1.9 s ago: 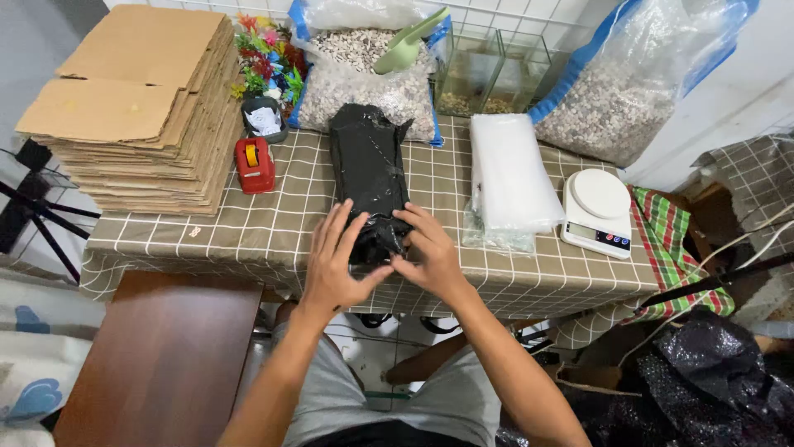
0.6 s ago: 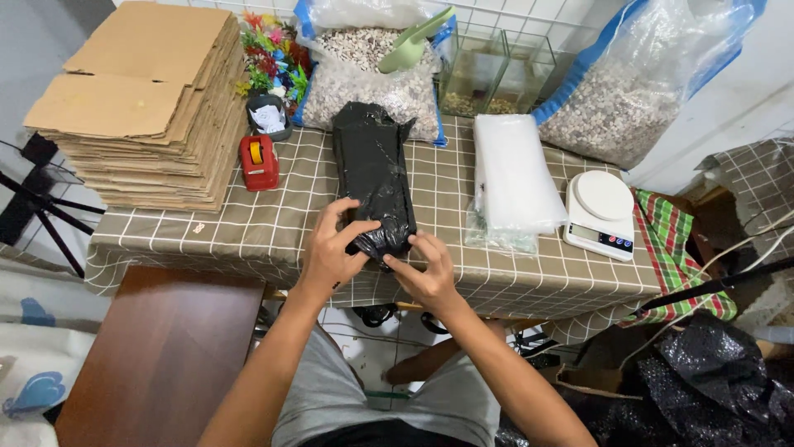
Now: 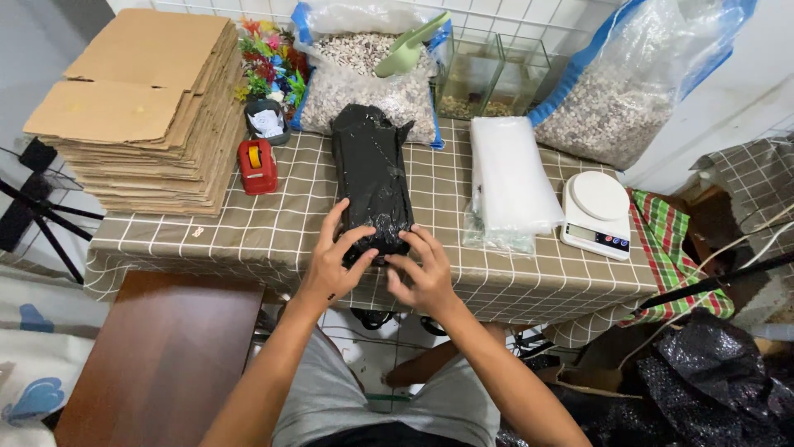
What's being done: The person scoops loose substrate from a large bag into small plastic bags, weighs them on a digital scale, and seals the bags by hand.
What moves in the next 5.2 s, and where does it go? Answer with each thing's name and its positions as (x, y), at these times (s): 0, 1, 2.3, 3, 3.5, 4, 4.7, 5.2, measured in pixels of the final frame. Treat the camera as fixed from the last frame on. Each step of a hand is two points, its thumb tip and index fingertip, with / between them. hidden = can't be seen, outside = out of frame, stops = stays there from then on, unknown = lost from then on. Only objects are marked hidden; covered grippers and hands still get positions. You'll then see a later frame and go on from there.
black plastic-wrapped package: (371, 184) (380, 185) (394, 176) (390, 172) (390, 172) (392, 171) (397, 174) (399, 174)
left hand: (373, 247)/(375, 229) (377, 244)/(376, 218) (377, 148)/(392, 139) (267, 159)/(253, 144) (254, 162)/(262, 175) (261, 168)/(259, 173) (263, 191)/(265, 194) (307, 197)/(317, 198)
right hand: (388, 268)/(387, 257) (386, 270)/(391, 227) (400, 183)/(403, 159) (400, 176)/(406, 151) stops

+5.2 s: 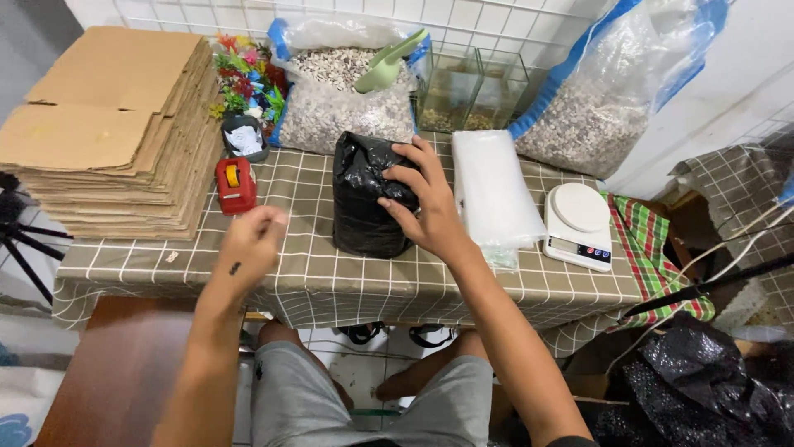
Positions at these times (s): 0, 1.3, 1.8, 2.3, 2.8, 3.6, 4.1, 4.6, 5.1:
black plastic-wrapped package: (373, 195) (380, 202) (377, 203) (376, 202) (379, 197) (373, 226) (371, 243) (365, 220) (374, 225)
left hand: (281, 218)/(292, 218) (372, 187)/(373, 203) (371, 190)/(347, 220) (379, 188)/(331, 184) (349, 187)/(305, 165) (266, 264)/(294, 235) (239, 227)/(289, 212) (314, 154)/(337, 171) (359, 217)/(343, 198)
right hand: (378, 198)/(384, 175) (379, 206)/(386, 177) (378, 204)/(380, 179) (377, 205)/(382, 179) (378, 223)/(425, 122) (307, 311)/(265, 277) (505, 253)/(456, 236) (418, 247)/(419, 198) (403, 222)/(392, 202)

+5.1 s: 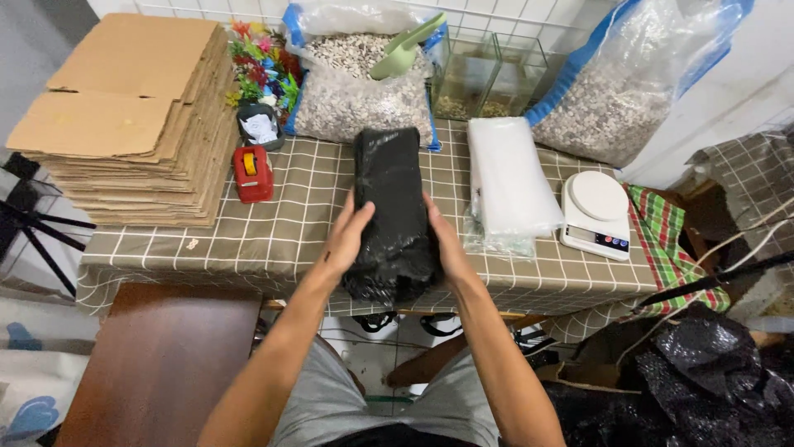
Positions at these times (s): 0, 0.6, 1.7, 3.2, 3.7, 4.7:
left hand: (376, 203)/(358, 185) (373, 275)/(335, 210) (342, 272)/(327, 263) (400, 320)/(413, 287) (357, 255)/(322, 239) (378, 256)/(336, 236)
right hand: (421, 207)/(408, 189) (404, 270)/(430, 235) (435, 280)/(433, 265) (419, 282)/(440, 259) (405, 264)/(425, 251) (386, 261)/(399, 243)

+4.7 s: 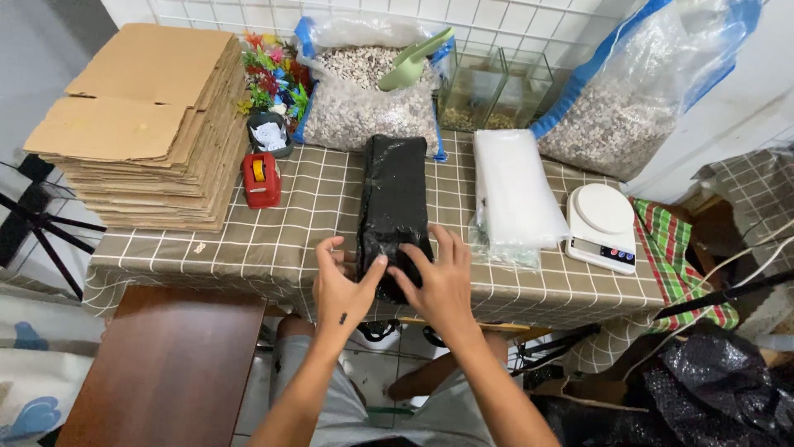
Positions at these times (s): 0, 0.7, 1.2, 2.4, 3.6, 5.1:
black plastic-wrapped package: (395, 211) (395, 208) (393, 210) (395, 206) (403, 193) (402, 193)
left hand: (382, 261)/(341, 241) (390, 263)/(380, 247) (366, 254)/(374, 251) (384, 244)/(370, 239) (399, 256)/(393, 244) (389, 238)/(395, 225)
right hand: (391, 267)/(404, 249) (415, 252)/(427, 246) (420, 265)/(426, 261) (411, 304)/(395, 270) (419, 257)/(423, 251) (418, 239)/(414, 212)

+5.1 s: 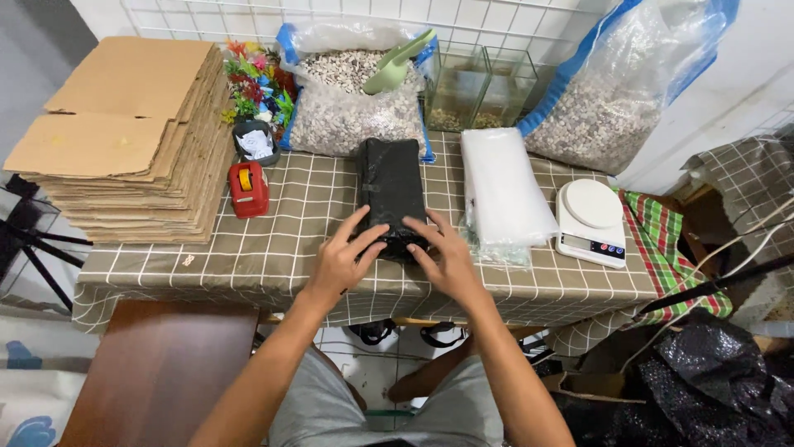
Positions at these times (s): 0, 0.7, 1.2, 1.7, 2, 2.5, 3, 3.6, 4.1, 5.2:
left hand: (381, 243)/(386, 230) (388, 239)/(391, 241) (393, 244)/(390, 241) (392, 241)/(391, 237) (351, 230)/(344, 196) (247, 184)/(244, 196) (250, 193)/(242, 196) (252, 213)/(251, 213) (365, 265)/(371, 261) (402, 242)/(379, 232)
right hand: (411, 243)/(405, 217) (410, 246)/(404, 229) (409, 243)/(403, 226) (399, 247)/(390, 232) (398, 246)/(389, 233) (401, 246)/(390, 232) (399, 249)/(388, 233) (399, 248)/(389, 233) (401, 247)/(403, 224) (408, 242)/(409, 230)

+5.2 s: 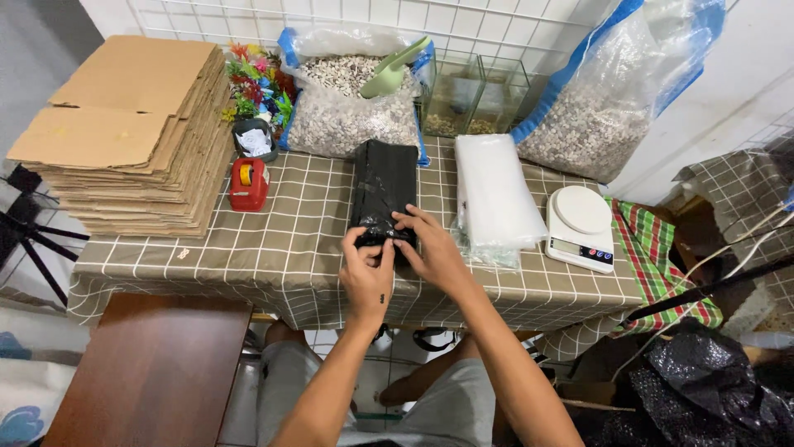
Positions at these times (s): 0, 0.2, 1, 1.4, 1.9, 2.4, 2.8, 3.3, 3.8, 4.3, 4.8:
black plastic-wrapped package: (385, 197) (385, 198) (384, 203) (292, 263) (140, 364) (152, 325) (137, 333) (164, 325) stops
left hand: (390, 241)/(367, 230) (386, 244)/(357, 233) (343, 209)/(353, 214) (301, 305)/(282, 297) (163, 375)/(152, 399) (171, 338)/(161, 360) (194, 357)/(162, 363) (417, 258)/(416, 246) (466, 193)/(448, 182) (485, 189)/(458, 182) (440, 206)/(438, 195)
right hand: (396, 241)/(397, 229) (395, 241)/(396, 230) (422, 222)/(421, 216) (342, 291)/(345, 259) (245, 377)/(239, 346) (316, 376)/(312, 361) (369, 350)/(357, 342) (535, 223)/(549, 210) (525, 189)/(515, 194) (515, 190)/(513, 193) (478, 205)/(482, 189)

